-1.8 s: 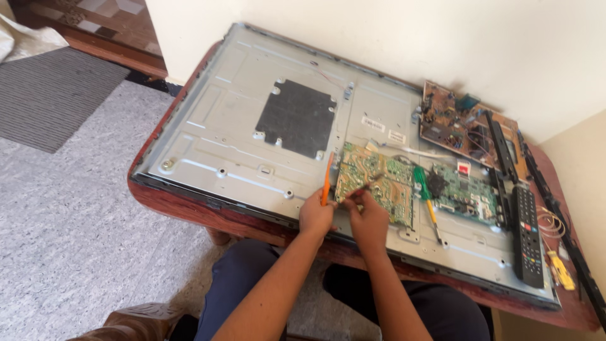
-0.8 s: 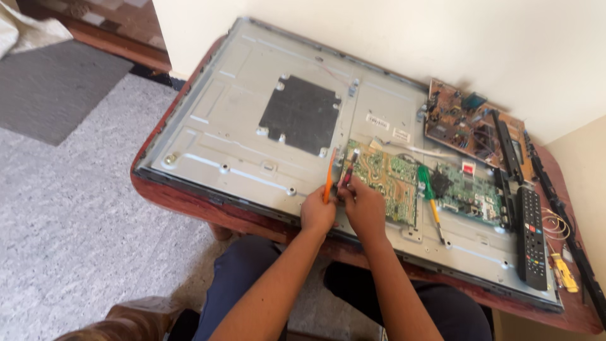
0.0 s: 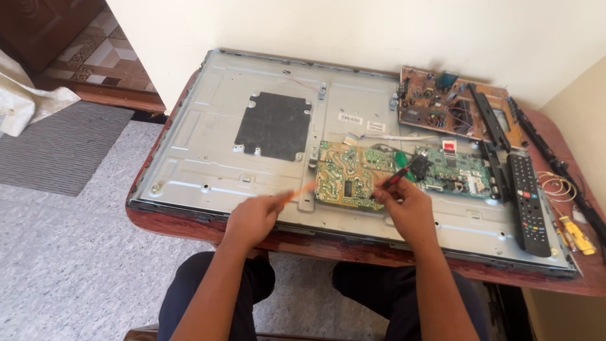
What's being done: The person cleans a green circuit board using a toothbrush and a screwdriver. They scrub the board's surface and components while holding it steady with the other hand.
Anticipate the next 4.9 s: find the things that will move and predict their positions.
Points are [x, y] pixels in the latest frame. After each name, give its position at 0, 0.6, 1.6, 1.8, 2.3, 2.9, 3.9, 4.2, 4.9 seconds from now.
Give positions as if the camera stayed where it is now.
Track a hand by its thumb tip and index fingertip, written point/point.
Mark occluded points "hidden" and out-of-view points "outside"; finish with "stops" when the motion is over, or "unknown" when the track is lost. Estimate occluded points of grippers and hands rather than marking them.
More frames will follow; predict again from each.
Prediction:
orange toothbrush: [296, 193] [308, 221] [302, 212] [295, 181] [307, 180] [306, 180] [304, 177] [308, 180] [310, 179]
small red and black screwdriver: [394, 179] [392, 177] [376, 183] [361, 182] [327, 175] [319, 173] [329, 172] [320, 172] [319, 183]
left hand: [281, 207]/[290, 191] [289, 223]/[299, 212] [286, 221]/[291, 211] [297, 197]/[297, 195] [313, 195]/[317, 199] [314, 195]/[316, 197] [312, 191]/[314, 193] [314, 194]/[317, 194] [316, 196]/[318, 196]
right hand: [378, 193]/[379, 187] [377, 190]/[379, 184] [361, 196]/[362, 190] [343, 196]/[344, 188] [318, 188]/[321, 181] [314, 184]/[319, 181] [315, 183]/[319, 179] [314, 182]/[315, 179] [313, 190]/[317, 188]

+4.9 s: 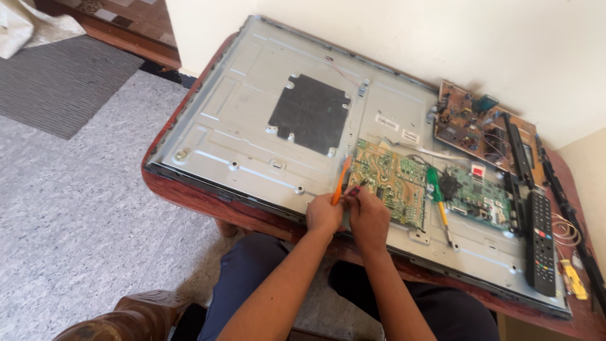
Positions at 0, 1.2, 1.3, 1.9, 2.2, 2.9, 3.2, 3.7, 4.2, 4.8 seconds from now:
orange toothbrush: [341, 183] [341, 184] [340, 186] [338, 183] [337, 183] [330, 203] [328, 205] [329, 207] [334, 210] [328, 179]
small red and black screwdriver: [356, 190] [361, 189] [356, 188] [353, 182] [387, 195] [428, 224] [428, 223] [418, 221] [421, 220] [417, 224]
left hand: [345, 201]/[345, 201] [345, 201]/[345, 199] [345, 201]/[345, 199] [342, 199]/[344, 197] [343, 196]/[341, 194] [318, 211]/[319, 204] [319, 210]/[319, 202] [318, 215]/[321, 212] [322, 217]/[321, 220] [338, 195]/[337, 189]
right hand: [349, 196]/[352, 195] [354, 194]/[354, 191] [352, 192]/[355, 191] [348, 190]/[352, 189] [372, 209]/[375, 204] [412, 237]/[415, 229] [412, 236]/[414, 229] [404, 233]/[407, 226] [406, 234]/[407, 227] [392, 228]/[394, 224]

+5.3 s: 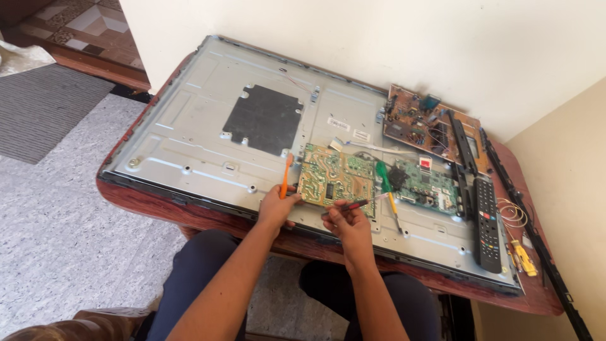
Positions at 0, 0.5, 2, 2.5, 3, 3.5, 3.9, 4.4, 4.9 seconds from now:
small red and black screwdriver: [351, 207] [329, 163] [304, 153] [310, 156] [308, 155] [305, 151] [304, 151] [333, 156] [369, 185]
left hand: [297, 195]/[293, 190] [302, 198]/[294, 184] [301, 199]/[294, 185] [301, 198]/[294, 185] [302, 199]/[295, 186] [302, 199]/[294, 186] [301, 199]/[293, 186] [298, 196]/[294, 186] [281, 182]/[278, 184]
right hand: [334, 211]/[335, 204] [318, 174]/[318, 168] [303, 162]/[304, 157] [305, 164]/[305, 159] [306, 164]/[308, 160] [304, 160]/[305, 157] [303, 162]/[303, 158] [319, 162]/[323, 160] [350, 192]/[353, 187]

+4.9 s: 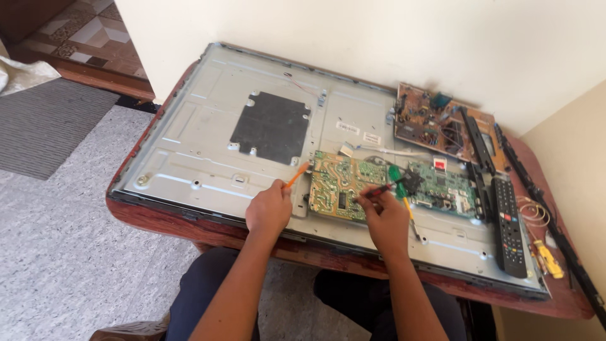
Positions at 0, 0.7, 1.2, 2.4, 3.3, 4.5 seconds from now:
orange toothbrush: [296, 176] [281, 185] [300, 203] [294, 183] stops
small red and black screwdriver: [380, 190] [377, 188] [370, 187] [310, 171] [309, 175] [308, 177]
left hand: [287, 191]/[284, 192] [272, 196]/[270, 206] [281, 213]/[283, 226] [306, 206]/[299, 190] stops
right hand: [360, 199]/[363, 193] [360, 198]/[363, 194] [354, 197]/[357, 192] [305, 180]/[305, 177] stops

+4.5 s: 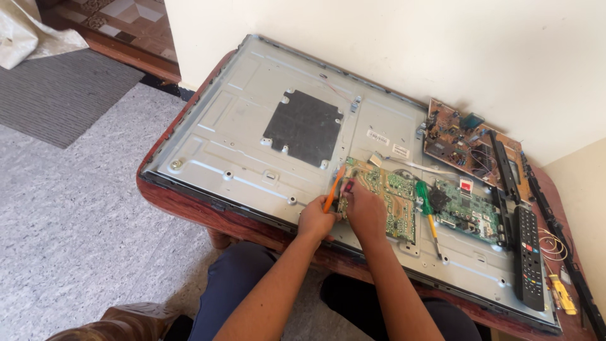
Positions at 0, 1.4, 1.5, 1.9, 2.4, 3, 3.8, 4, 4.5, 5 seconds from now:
orange toothbrush: [334, 190] [334, 190] [335, 191] [333, 191] [331, 189] [331, 187] [332, 188] [329, 188] [337, 221] [306, 189]
small red and black screwdriver: [349, 185] [350, 184] [350, 181] [348, 184] [348, 187] [349, 187] [346, 188] [359, 191] [426, 223] [419, 218]
left hand: [339, 216]/[334, 197] [340, 217]/[334, 198] [340, 217]/[334, 198] [338, 217]/[334, 199] [337, 214]/[333, 196] [337, 213]/[333, 195] [336, 213]/[331, 194] [338, 214]/[331, 196] [322, 224]/[317, 220] [299, 206]/[294, 202]
right hand: [345, 191]/[347, 183] [346, 194]/[349, 189] [345, 191]/[349, 185] [344, 192]/[348, 182] [342, 199]/[345, 193] [342, 196]/[345, 192] [342, 195]/[344, 189] [348, 197]/[352, 192] [405, 226]/[410, 221] [400, 225]/[403, 219]

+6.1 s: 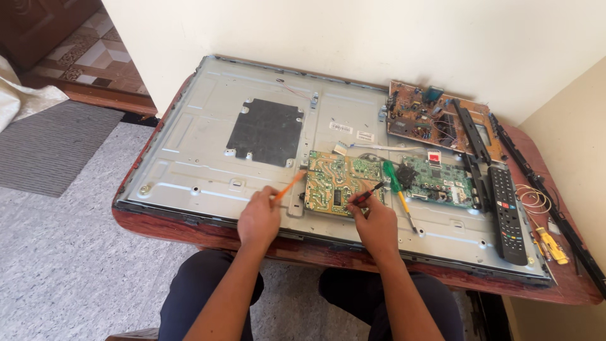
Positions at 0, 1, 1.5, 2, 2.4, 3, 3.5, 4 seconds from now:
orange toothbrush: [287, 189] [278, 199] [278, 182] [298, 190] stops
small red and black screwdriver: [365, 196] [361, 197] [355, 194] [321, 191] [311, 182] [312, 187] [314, 184] [308, 189]
left hand: [280, 203]/[279, 199] [271, 212]/[270, 209] [293, 204]/[282, 195] [307, 210]/[299, 194] stops
right hand: [349, 206]/[353, 201] [346, 207]/[349, 202] [337, 203]/[338, 197] [312, 200]/[313, 196] [307, 195]/[310, 190] [309, 199]/[312, 194] [311, 196]/[314, 192] [308, 195]/[310, 189]

